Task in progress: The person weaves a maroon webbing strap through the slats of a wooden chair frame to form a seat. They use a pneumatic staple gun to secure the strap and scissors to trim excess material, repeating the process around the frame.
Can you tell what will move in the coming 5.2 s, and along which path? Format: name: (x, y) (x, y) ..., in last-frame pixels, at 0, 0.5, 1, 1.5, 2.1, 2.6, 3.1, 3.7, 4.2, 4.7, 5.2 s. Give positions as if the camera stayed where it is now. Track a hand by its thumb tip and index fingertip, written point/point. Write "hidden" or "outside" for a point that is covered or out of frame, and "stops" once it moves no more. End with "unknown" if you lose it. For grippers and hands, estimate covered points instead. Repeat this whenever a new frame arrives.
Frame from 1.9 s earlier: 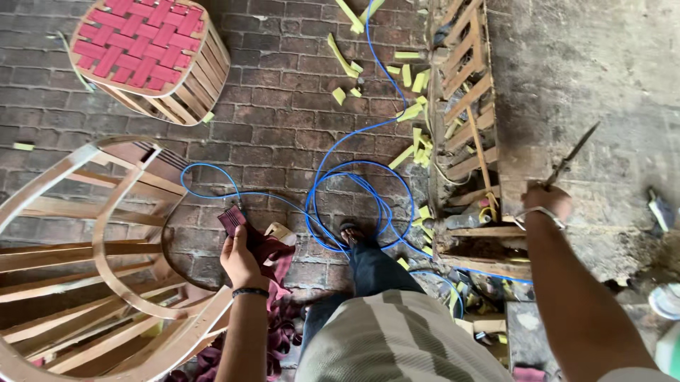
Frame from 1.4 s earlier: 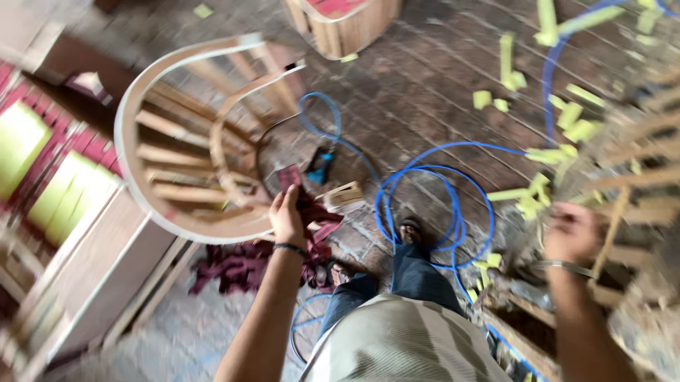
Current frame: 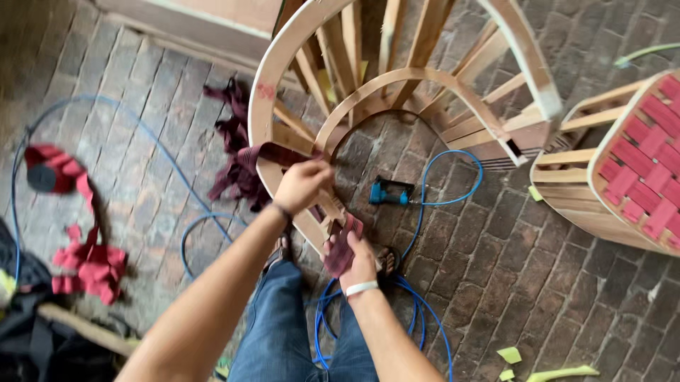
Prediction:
blue pneumatic staple gun: (391, 192) (391, 192) (391, 192) (391, 192) (391, 192) (393, 186) (384, 186) (339, 189) stops
maroon webbing strap piece: (343, 246) (334, 206) (316, 235) (334, 242) (346, 256) (349, 249) (352, 247) (373, 262) (373, 260) (384, 266) (379, 264)
left hand: (331, 172)/(331, 177) (309, 226)/(306, 231) (297, 227)/(298, 238) (314, 215)/(316, 217) (329, 224)/(328, 221) (333, 216)/(332, 217) (331, 213)/(329, 211) (319, 221)/(331, 212) (330, 211)/(334, 206) (344, 222)/(342, 218) (337, 216)/(339, 214)
right hand: (352, 235)/(353, 220) (352, 194)/(355, 190) (336, 205)/(332, 204) (336, 223)/(340, 219) (399, 208)/(401, 201) (408, 206)/(402, 192) (391, 201)/(392, 184) (368, 197)/(349, 194) (367, 193)/(348, 191) (369, 193)/(353, 193) (371, 192)/(355, 193)

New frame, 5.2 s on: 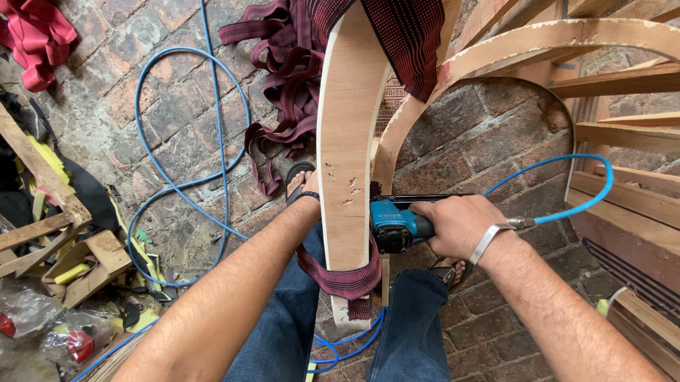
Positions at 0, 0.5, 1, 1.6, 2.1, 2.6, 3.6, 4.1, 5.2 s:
blue pneumatic staple gun: (408, 221) (406, 227) (415, 252) (405, 232) (447, 295) (461, 340) outside outside (305, 364)
maroon webbing strap piece: (348, 279) (353, 273) (347, 269) (348, 279) (362, 259) (322, 280) (356, 261) (350, 254) (317, 230)
left hand: (350, 179)/(355, 173) (340, 190)/(332, 177) (321, 211)/(316, 210) (309, 251)/(309, 245) (360, 294)/(357, 281) (253, 303)/(267, 299) (386, 218)/(384, 209) (325, 259)/(324, 253) (304, 211)/(305, 210)
right hand: (438, 240)/(413, 210) (437, 239)/(415, 211) (434, 259)/(410, 221) (432, 244)/(414, 218) (418, 287)/(434, 269) (414, 310)/(424, 301) (347, 362)/(350, 333) (345, 361)/(351, 330) (402, 311)/(370, 258)

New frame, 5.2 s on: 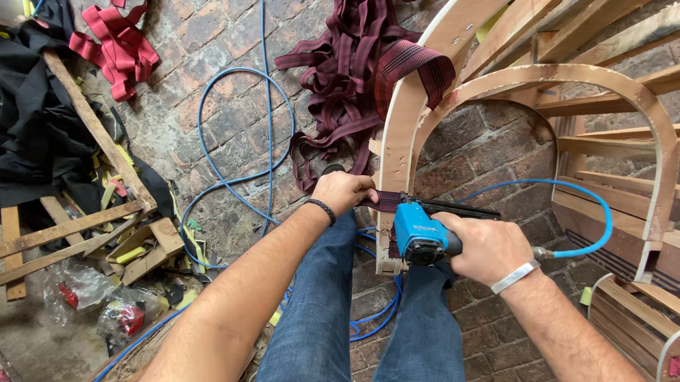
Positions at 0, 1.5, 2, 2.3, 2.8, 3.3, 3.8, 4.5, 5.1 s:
blue pneumatic staple gun: (431, 230) (508, 161) (506, 80) (506, 80) (536, 77) stops
maroon webbing strap piece: (387, 201) (450, 176) stops
maroon webbing strap piece: (416, 64) (389, 78) (403, 88) (406, 87) (415, 99) (401, 130) (383, 152) (378, 172) (374, 178)
left hand: (372, 191)/(370, 191) (429, 116)/(438, 61) (425, 123)/(439, 70) (431, 120)/(443, 67) (419, 96)/(428, 72) (388, 106)/(398, 94) (380, 102)/(387, 98) (381, 167)/(381, 161) (393, 179)/(395, 176)
right hand: (455, 250)/(431, 214) (481, 191)/(514, 161) (475, 113)/(501, 79) (476, 114)/(503, 79) (421, 136)/(447, 101) (431, 157)/(434, 151) (435, 161)/(432, 157) (424, 170)/(433, 151) (425, 166)/(431, 149)

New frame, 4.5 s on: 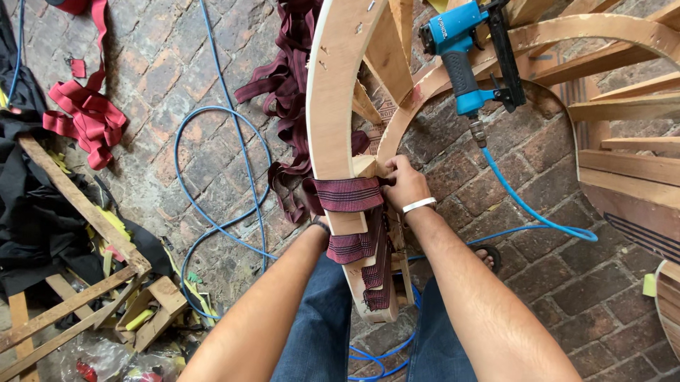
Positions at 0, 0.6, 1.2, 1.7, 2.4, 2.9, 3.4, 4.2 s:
blue pneumatic staple gun: (470, 55) (470, 55) (470, 55) (470, 55) (470, 55) (458, 54) (412, 203) (403, 183)
maroon webbing strap piece: (348, 194) (342, 204) (338, 209) (323, 208) (323, 214) stops
left hand: (348, 190)/(347, 183) (359, 204)/(361, 199) (229, 189)/(227, 173) (376, 230)/(379, 198) (367, 230)/(366, 194) (373, 224)/(360, 192) (372, 227)/(360, 193) (373, 221)/(364, 191)
right hand: (386, 188)/(390, 166) (385, 184)/(386, 165) (382, 186)/(390, 166) (379, 184)/(408, 164) (380, 189)/(415, 164) (441, 100)/(458, 55) (442, 219)/(405, 189) (433, 206)/(402, 179)

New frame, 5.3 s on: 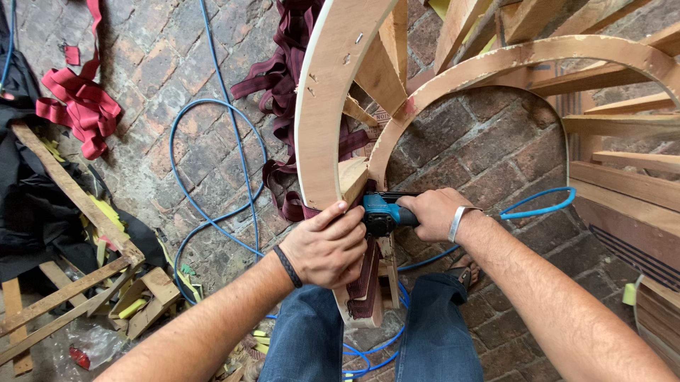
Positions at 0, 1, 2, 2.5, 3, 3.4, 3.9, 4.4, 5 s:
blue pneumatic staple gun: (389, 211) (386, 210) (338, 335) (333, 327) (331, 328) (351, 312) (352, 268) (356, 267) (364, 281)
maroon webbing strap piece: (314, 214) (304, 217) (305, 235) (314, 331) (257, 298) (281, 253) (275, 252) stops
left hand: (359, 263)/(359, 241) (351, 265)/(354, 246) (359, 225)/(355, 207) (324, 244)/(331, 228) (282, 248)/(264, 211) (297, 216)/(299, 210) (301, 215)/(301, 215) (305, 217)/(302, 212) (300, 213)/(299, 207)
right hand: (424, 228)/(402, 209) (419, 225)/(396, 203) (349, 351)/(336, 307) (344, 335)/(337, 310) (343, 345)/(335, 305) (377, 324)/(350, 285) (377, 279)/(350, 246) (386, 283)/(364, 251) (391, 294)/(364, 257)

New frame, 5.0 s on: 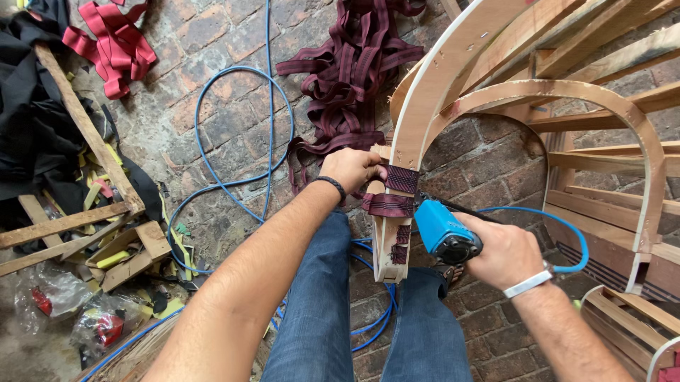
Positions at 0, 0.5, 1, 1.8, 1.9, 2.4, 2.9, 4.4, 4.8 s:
metal scissors: hidden hidden hidden hidden hidden outside outside outside (406, 359)
blue pneumatic staple gun: (450, 230) (465, 280) (566, 364) outside outside outside outside hidden hidden
maroon webbing strap piece: (401, 178) (385, 153) stops
left hand: (386, 169)/(381, 166) (368, 203)/(364, 178) (332, 276)/(337, 259) outside outside outside outside outside (409, 276)/(413, 245)
right hand: (467, 248)/(452, 212) (463, 303)/(472, 268) outside/(561, 376) outside outside outside outside outside (386, 371)/(373, 377)

